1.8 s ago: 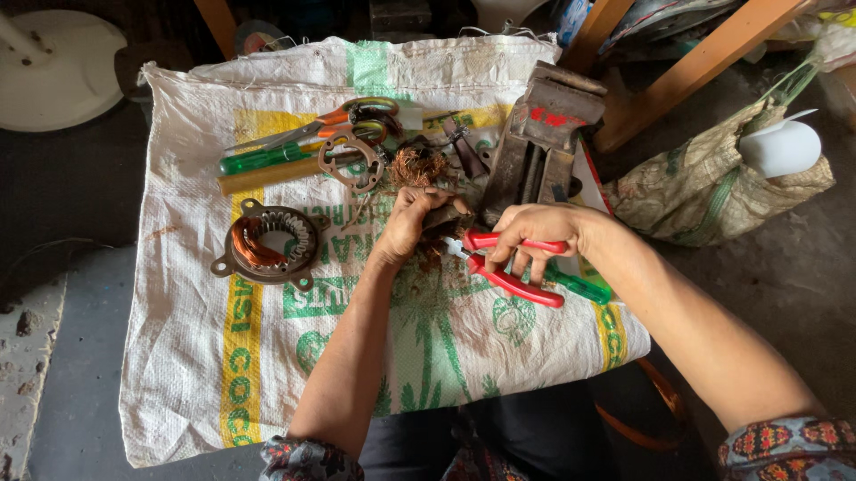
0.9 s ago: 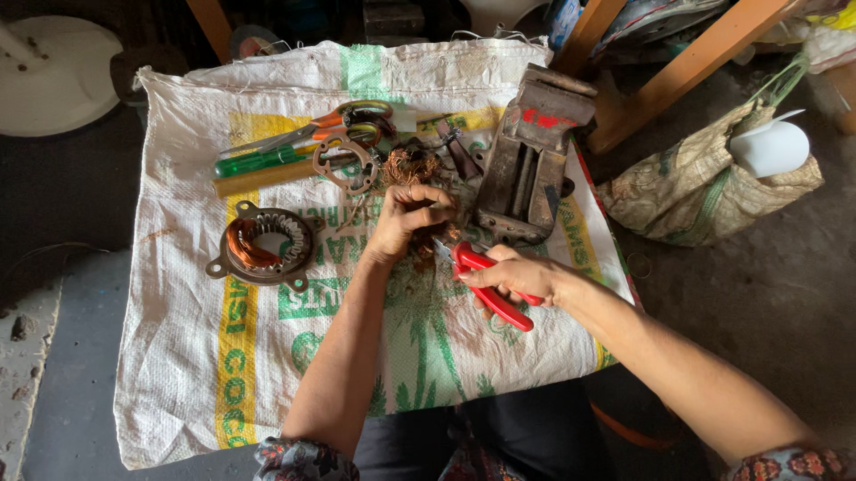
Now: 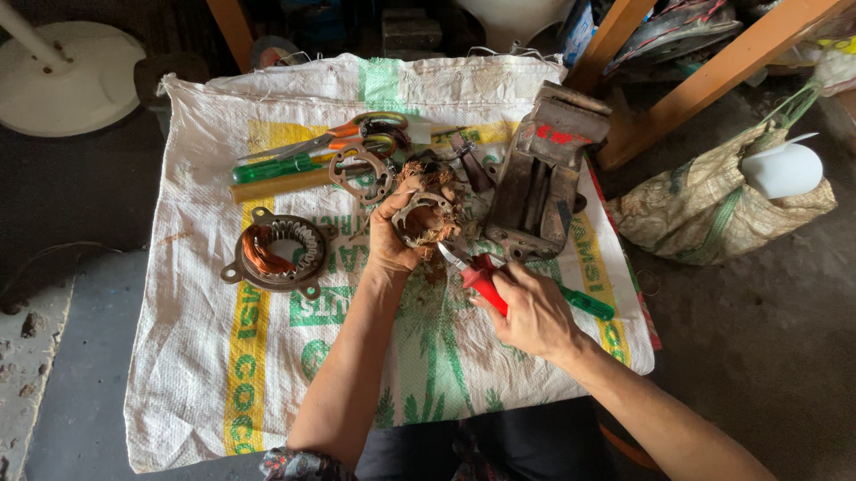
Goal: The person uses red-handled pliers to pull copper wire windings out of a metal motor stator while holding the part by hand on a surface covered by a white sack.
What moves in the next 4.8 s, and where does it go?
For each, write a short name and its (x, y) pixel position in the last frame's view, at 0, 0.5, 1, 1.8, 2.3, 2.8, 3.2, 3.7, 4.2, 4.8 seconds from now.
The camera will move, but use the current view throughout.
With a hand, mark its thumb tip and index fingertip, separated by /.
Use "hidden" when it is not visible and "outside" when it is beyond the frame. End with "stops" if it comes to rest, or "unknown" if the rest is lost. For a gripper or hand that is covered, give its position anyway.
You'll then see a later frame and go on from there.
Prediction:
small metal stator with frayed copper windings: (424, 219) (422, 218) (427, 217) (428, 218) (423, 221) (425, 236) (420, 243) stops
left hand: (404, 201)/(416, 188) (403, 197)/(414, 185) (410, 199)/(420, 185) (426, 205)/(424, 191) (404, 199)/(417, 189) (430, 206)/(422, 221) (421, 206)/(431, 202) (417, 213)/(425, 211) (414, 207)/(417, 222) (421, 210)/(418, 222)
right hand: (483, 303)/(493, 286) (486, 306)/(498, 294) (482, 302)/(497, 288) (472, 294)/(495, 289) (479, 302)/(477, 274) (476, 318)/(506, 325) (482, 325)/(501, 319) (494, 317)/(503, 307) (496, 309)/(503, 297) (477, 311)/(494, 296)

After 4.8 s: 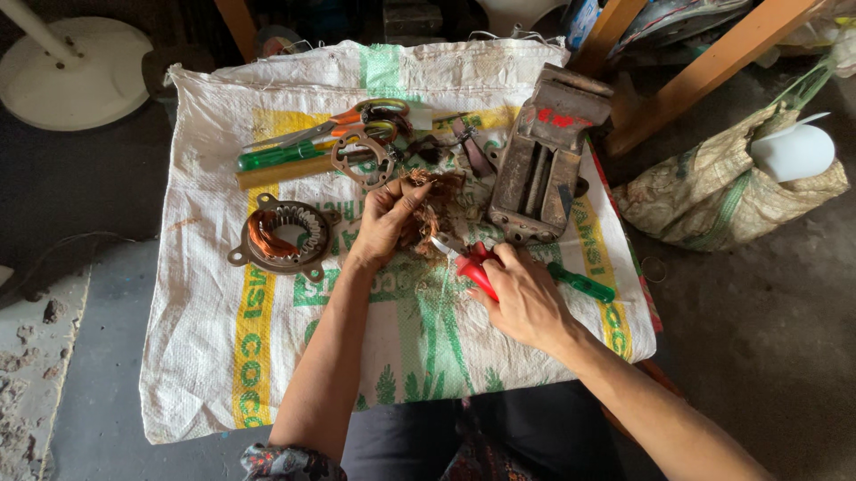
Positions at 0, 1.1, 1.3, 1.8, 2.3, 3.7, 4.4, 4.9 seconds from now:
right hand: (476, 291)/(494, 276) (468, 291)/(497, 289) (472, 289)/(482, 292) (469, 284)/(497, 290) (474, 270)/(481, 282) (458, 302)/(491, 284) (494, 284)/(495, 238) (507, 286)/(504, 264)

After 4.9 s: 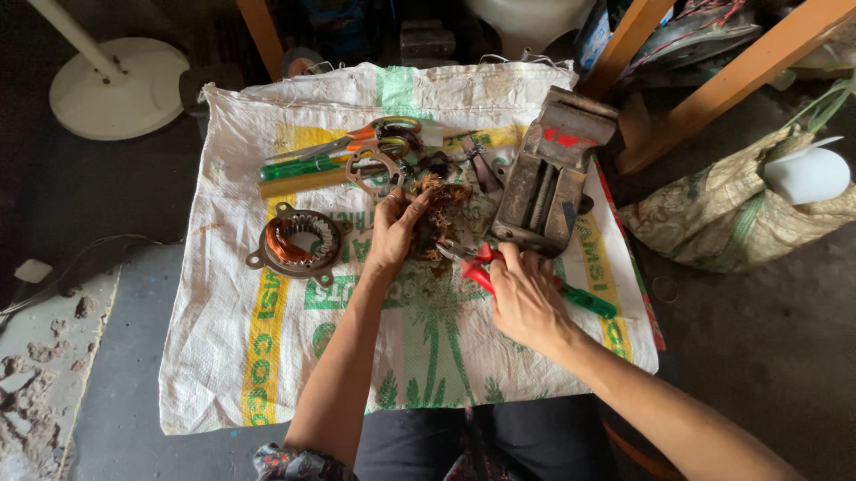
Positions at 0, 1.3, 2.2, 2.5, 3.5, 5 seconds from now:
right hand: (509, 297)/(507, 276) (487, 288)/(490, 283) (459, 306)/(491, 281) (459, 307)/(497, 282) (475, 292)/(486, 278) (498, 302)/(503, 294)

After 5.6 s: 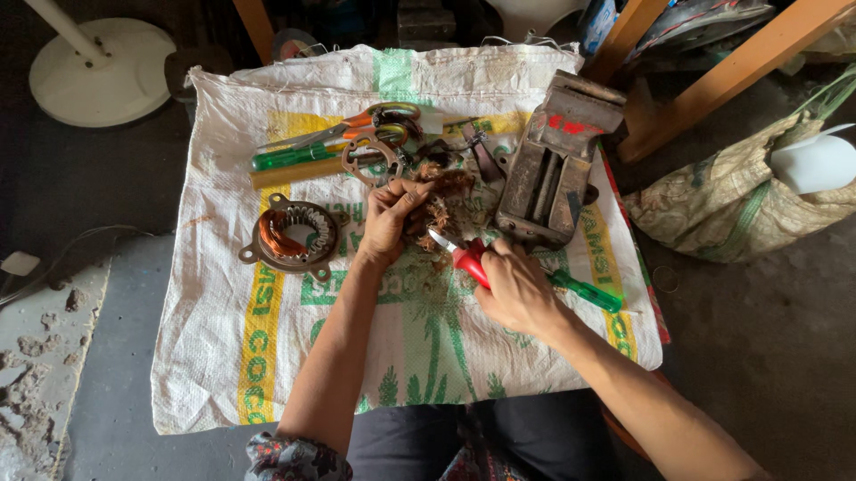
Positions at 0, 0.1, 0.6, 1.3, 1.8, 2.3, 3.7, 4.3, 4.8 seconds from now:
small metal stator with frayed copper windings: (419, 219) (418, 217) (413, 219) (410, 211) (417, 212) (426, 206) (431, 199) (423, 199) (423, 200)
left hand: (421, 189)/(424, 194) (421, 190)/(422, 194) (411, 188)/(407, 201) (406, 188)/(409, 190) (408, 186)/(416, 169) (422, 181)/(425, 182) (423, 183)/(429, 175) (415, 172)/(426, 172) (413, 168)/(426, 166)
right hand: (489, 286)/(495, 278) (486, 286)/(492, 275) (482, 286)/(475, 277) (461, 262)/(482, 255) (453, 284)/(480, 266) (458, 298)/(473, 257) (457, 279)/(474, 254) (487, 276)/(492, 244) (504, 289)/(508, 284)

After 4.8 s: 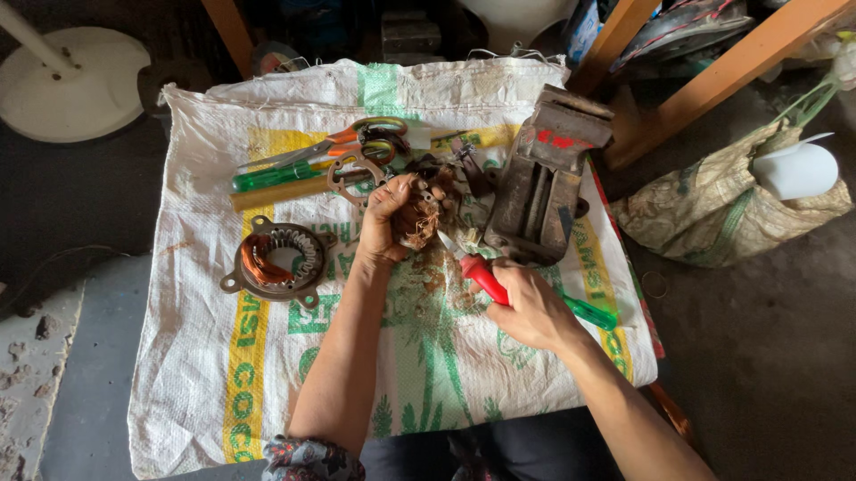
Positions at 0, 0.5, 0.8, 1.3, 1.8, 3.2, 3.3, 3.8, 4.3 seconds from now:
left hand: (404, 185)/(418, 183) (405, 183)/(421, 182) (409, 185)/(424, 177) (418, 187)/(425, 180) (421, 187)/(429, 182) (417, 186)/(426, 185) (417, 189)/(425, 186) (418, 191)/(424, 193) (422, 195)/(432, 192)
right hand: (499, 306)/(503, 300) (486, 306)/(491, 289) (483, 301)/(490, 283) (485, 284)/(477, 259) (495, 277)/(497, 268) (435, 301)/(467, 261) (440, 300)/(469, 254) (447, 296)/(463, 265) (457, 295)/(470, 272)

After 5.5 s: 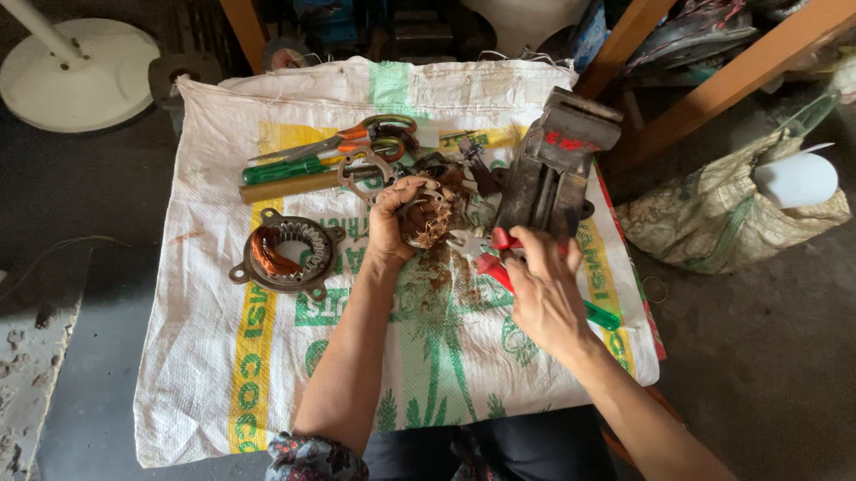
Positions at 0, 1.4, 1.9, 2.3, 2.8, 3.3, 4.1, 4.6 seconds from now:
red-handled pliers: (498, 254) (480, 266) (476, 265) (482, 262) (480, 260) (470, 250) (466, 255) (463, 253)
small metal stator with frayed copper windings: (424, 218) (430, 217) (428, 217) (436, 219) (431, 216) (428, 200) (428, 201) (419, 198)
left hand: (412, 190)/(426, 184) (422, 189)/(437, 185) (416, 193)/(431, 189) (435, 200)/(451, 197) (428, 198)/(443, 184) (423, 179)/(429, 171) (422, 178)/(432, 169) (400, 173)/(422, 160)
right hand: (525, 287)/(514, 261) (500, 304)/(480, 291) (493, 299)/(483, 287) (494, 295)/(494, 288) (472, 285)/(497, 250) (450, 263)/(467, 259) (454, 282)/(472, 268) (473, 281)/(477, 249)

